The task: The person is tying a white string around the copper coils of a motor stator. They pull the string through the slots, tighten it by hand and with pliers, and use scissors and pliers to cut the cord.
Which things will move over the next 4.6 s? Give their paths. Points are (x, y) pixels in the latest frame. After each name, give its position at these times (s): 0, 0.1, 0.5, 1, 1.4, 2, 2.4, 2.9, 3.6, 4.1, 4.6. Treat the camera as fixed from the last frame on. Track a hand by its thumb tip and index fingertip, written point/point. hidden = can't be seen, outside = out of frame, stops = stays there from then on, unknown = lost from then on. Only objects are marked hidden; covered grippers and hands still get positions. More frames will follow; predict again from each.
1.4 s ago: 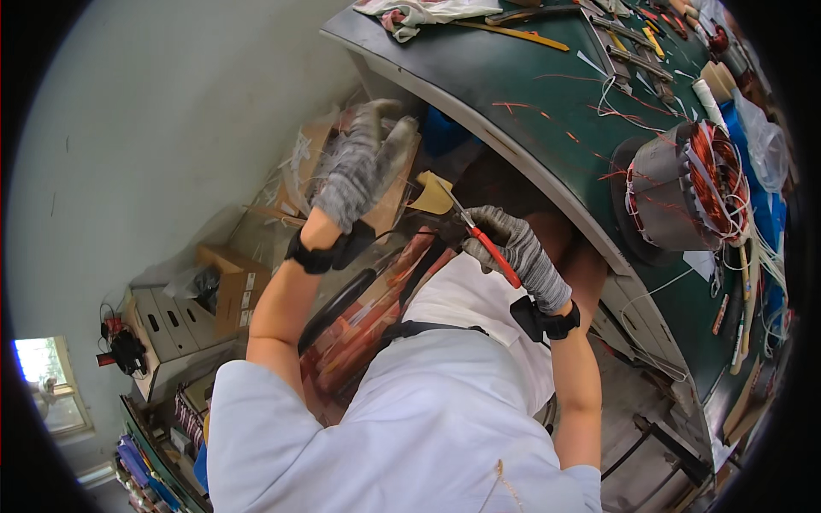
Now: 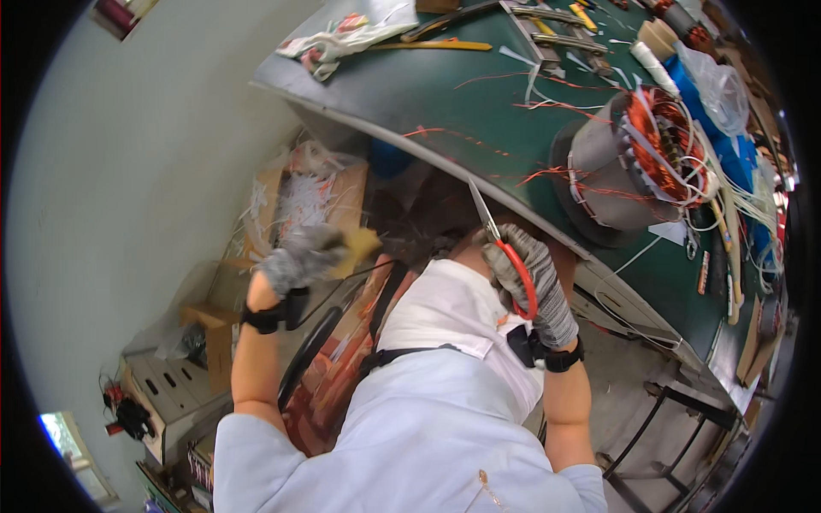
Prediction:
red-handled scissors: (503, 250) (517, 228) (512, 119) stops
yellow insulation paper: (357, 249) (282, 192) (501, 263) (723, 301) (735, 212) (726, 187) (713, 178) (725, 199) (712, 207) (712, 212) (707, 213)
motor stator with copper coils: (634, 160) (634, 160) (634, 160) (634, 160) (633, 194) (655, 226) (654, 232) (664, 240) (652, 226) (657, 235) (655, 233)
left hand: (337, 249)/(332, 244) (284, 207)/(278, 201) (481, 291)/(483, 274) (690, 299)/(699, 274) (682, 174)/(678, 169) (678, 179)/(678, 158) (677, 179)/(679, 146) (688, 187)/(684, 156) (681, 181)/(684, 142) (676, 173)/(682, 148) (675, 176)/(682, 132)
right hand: (489, 249)/(487, 243) (501, 227)/(514, 203) (529, 297)/(537, 244) (718, 318)/(725, 265) (758, 234)/(761, 218) (751, 205)/(747, 184) (737, 201)/(734, 180) (738, 216)/(735, 194) (724, 212)/(720, 191) (721, 210)/(718, 191) (714, 214)/(713, 197)

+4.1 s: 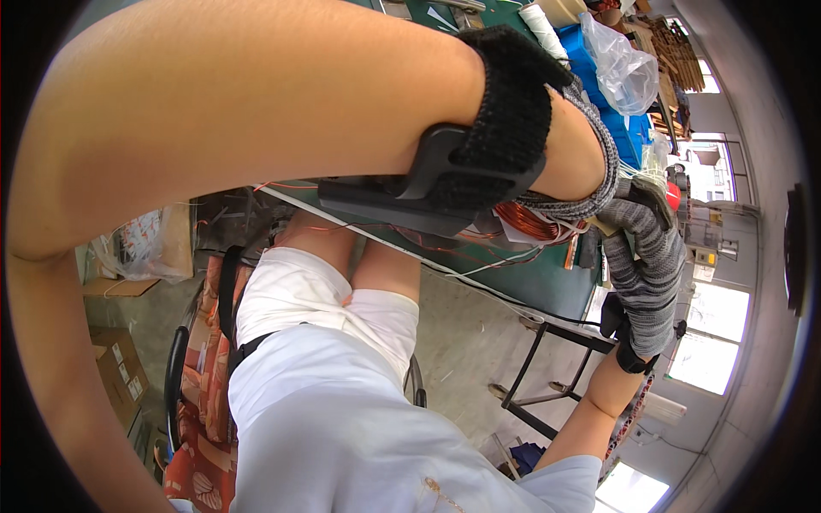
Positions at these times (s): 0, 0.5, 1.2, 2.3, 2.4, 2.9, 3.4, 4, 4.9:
yellow insulation paper: (597, 224) (589, 227) (598, 225) (602, 215) (602, 216) (595, 214) (597, 215) (585, 206) (563, 191)
motor stator with copper coils: (520, 221) (518, 220) (520, 219) (506, 211) (504, 210) (520, 208) (515, 207) (509, 217) (487, 151)
left hand: (554, 165)/(569, 135) (553, 170)/(574, 121) (570, 166)/(576, 127) (528, 124)/(533, 89) (526, 119)/(528, 85) (522, 106)/(522, 73) (532, 105)/(529, 73) (544, 96)/(537, 65) (552, 177)/(557, 138)
right hand: (610, 234)/(612, 216) (600, 237)/(603, 221) (605, 233)/(610, 220) (612, 233)/(618, 218) (614, 234)/(619, 219) (609, 230)/(614, 211) (611, 238)/(616, 224) (605, 227)/(610, 203) (586, 218)/(594, 202)

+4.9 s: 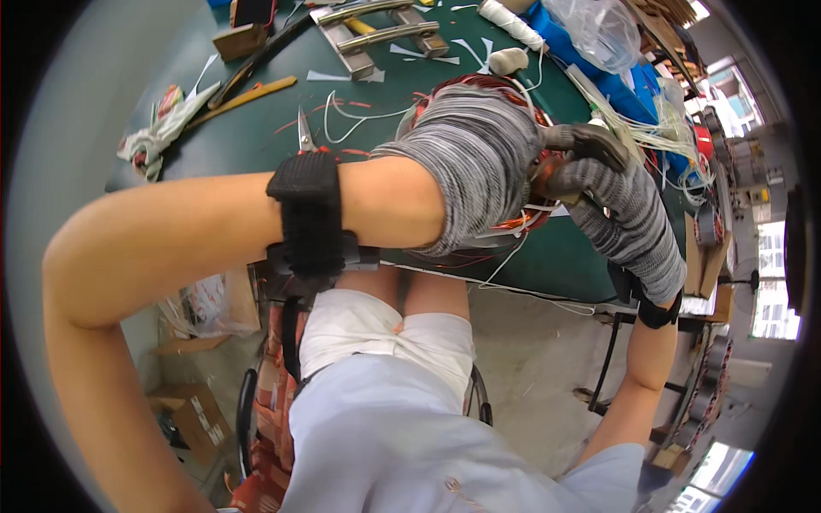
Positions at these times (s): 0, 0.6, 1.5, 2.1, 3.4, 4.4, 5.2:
yellow insulation paper: (544, 174) (548, 177) (566, 184) (554, 152) (557, 182) (553, 172) (553, 172)
motor stator with copper coils: (481, 160) (490, 159) (491, 165) (492, 165) (491, 168) (502, 166) (496, 165)
left hand: (530, 165)/(528, 126) (515, 195)/(513, 168) (521, 186)/(539, 185) (535, 180)/(522, 153) (534, 179)/(536, 131) (543, 186)/(545, 153) (543, 177)/(537, 147)
right hand: (575, 194)/(571, 175) (577, 201)/(576, 179) (575, 194)/(566, 176) (573, 185)/(568, 146) (544, 166)/(512, 135) (575, 169)/(557, 152) (577, 162)/(553, 132)

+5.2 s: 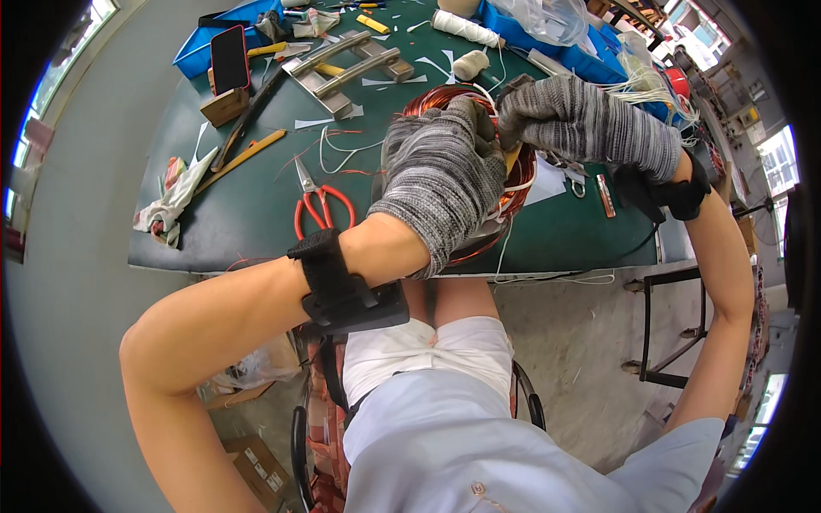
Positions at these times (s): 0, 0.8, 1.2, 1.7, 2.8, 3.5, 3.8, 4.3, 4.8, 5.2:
motor stator with copper coils: (462, 167) (456, 166) (459, 164) (463, 173) (456, 157) (455, 155) (457, 157) (454, 148) (445, 162) (463, 165)
white binding string: (503, 250) (503, 250) (503, 250) (503, 250) (503, 250) (547, 210) (544, 231) (508, 204) (530, 241) (550, 206)
left hand: (506, 163)/(493, 140) (484, 162)/(479, 150) (475, 201)/(473, 131) (480, 215)/(479, 208) (487, 234)/(487, 193) (486, 218)/(484, 184) (491, 218)/(483, 185) (486, 217)/(475, 177) (500, 231)/(488, 190) (501, 227)/(484, 192)
right hand: (533, 140)/(504, 122) (519, 174)/(496, 146) (519, 163)/(522, 153) (530, 166)/(533, 142) (542, 136)/(536, 110) (587, 217)/(576, 218) (571, 272)/(547, 274) (535, 224)/(517, 230) (547, 237)/(515, 251) (581, 163)/(571, 180)

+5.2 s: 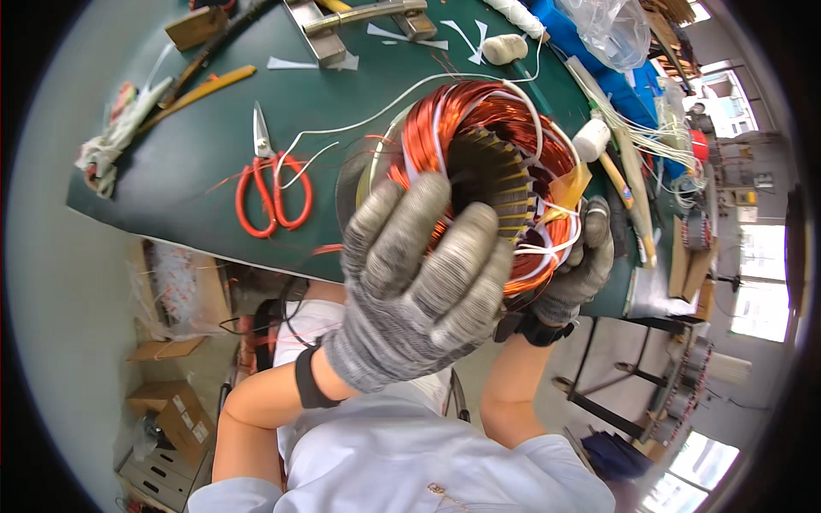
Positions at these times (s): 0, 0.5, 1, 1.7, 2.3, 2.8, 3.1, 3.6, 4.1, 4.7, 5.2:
motor stator with copper coils: (475, 186) (469, 194) (476, 175) (476, 175) (486, 178) (477, 175) (466, 162) (476, 174) (466, 171) (482, 178) (470, 178)
white binding string: (549, 250) (582, 267) (512, 269) (489, 287) (521, 287) (395, 266) (455, 283) (436, 295) (462, 315) (459, 297) (453, 298)
left hand: (502, 292)/(497, 245) (508, 290)/(524, 284) (408, 299)/(445, 213) (429, 282)/(506, 226) (456, 274)/(495, 216) (440, 272)/(479, 220) (440, 248)/(459, 207) (447, 243)/(472, 208) (456, 244)/(482, 201) (423, 220)/(478, 141) (416, 219)/(457, 180)
right hand: (606, 223)/(586, 237) (624, 221)/(604, 216) (545, 300)/(503, 299) (550, 301)/(499, 302) (593, 315)/(531, 336) (416, 327)/(426, 305) (503, 307)/(491, 283) (513, 358)/(509, 359) (524, 117)/(525, 97) (568, 325)/(569, 322) (569, 332)/(573, 323)

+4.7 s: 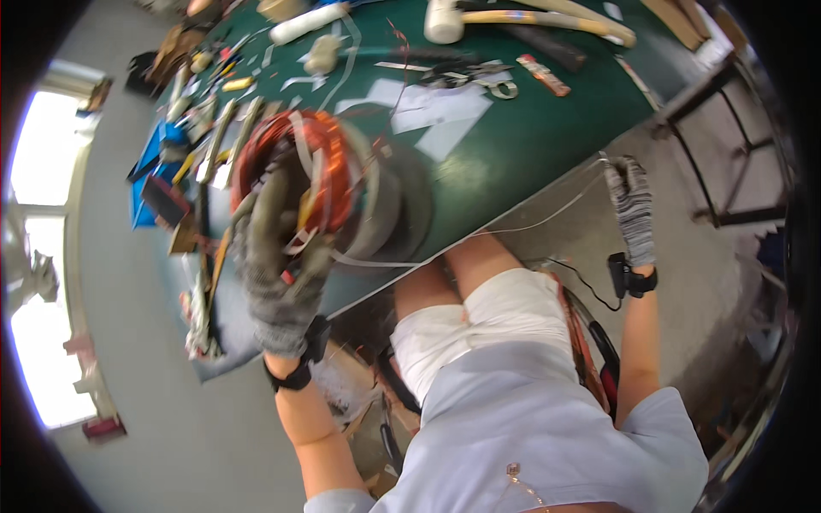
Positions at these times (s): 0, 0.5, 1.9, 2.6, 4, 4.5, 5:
white binding string: (494, 232) (469, 243) (386, 290) (370, 279) (410, 160) (484, 165) (505, 216)
metal lacing needle: (604, 158) (598, 180) (389, 200) (393, 219) (507, 152) (656, 147) hidden
left hand: (314, 240)/(277, 184) (313, 242)/(302, 205) (326, 238)/(315, 189) (304, 230)/(293, 190) (343, 240)/(314, 216) (349, 229)/(316, 201) (352, 226)/(321, 201)
right hand: (614, 169)/(614, 164) (605, 178)/(604, 166) (421, 210)/(426, 202) (420, 236)/(431, 220) (508, 154)/(496, 135) (645, 160)/(613, 115) (666, 188)/(660, 170)

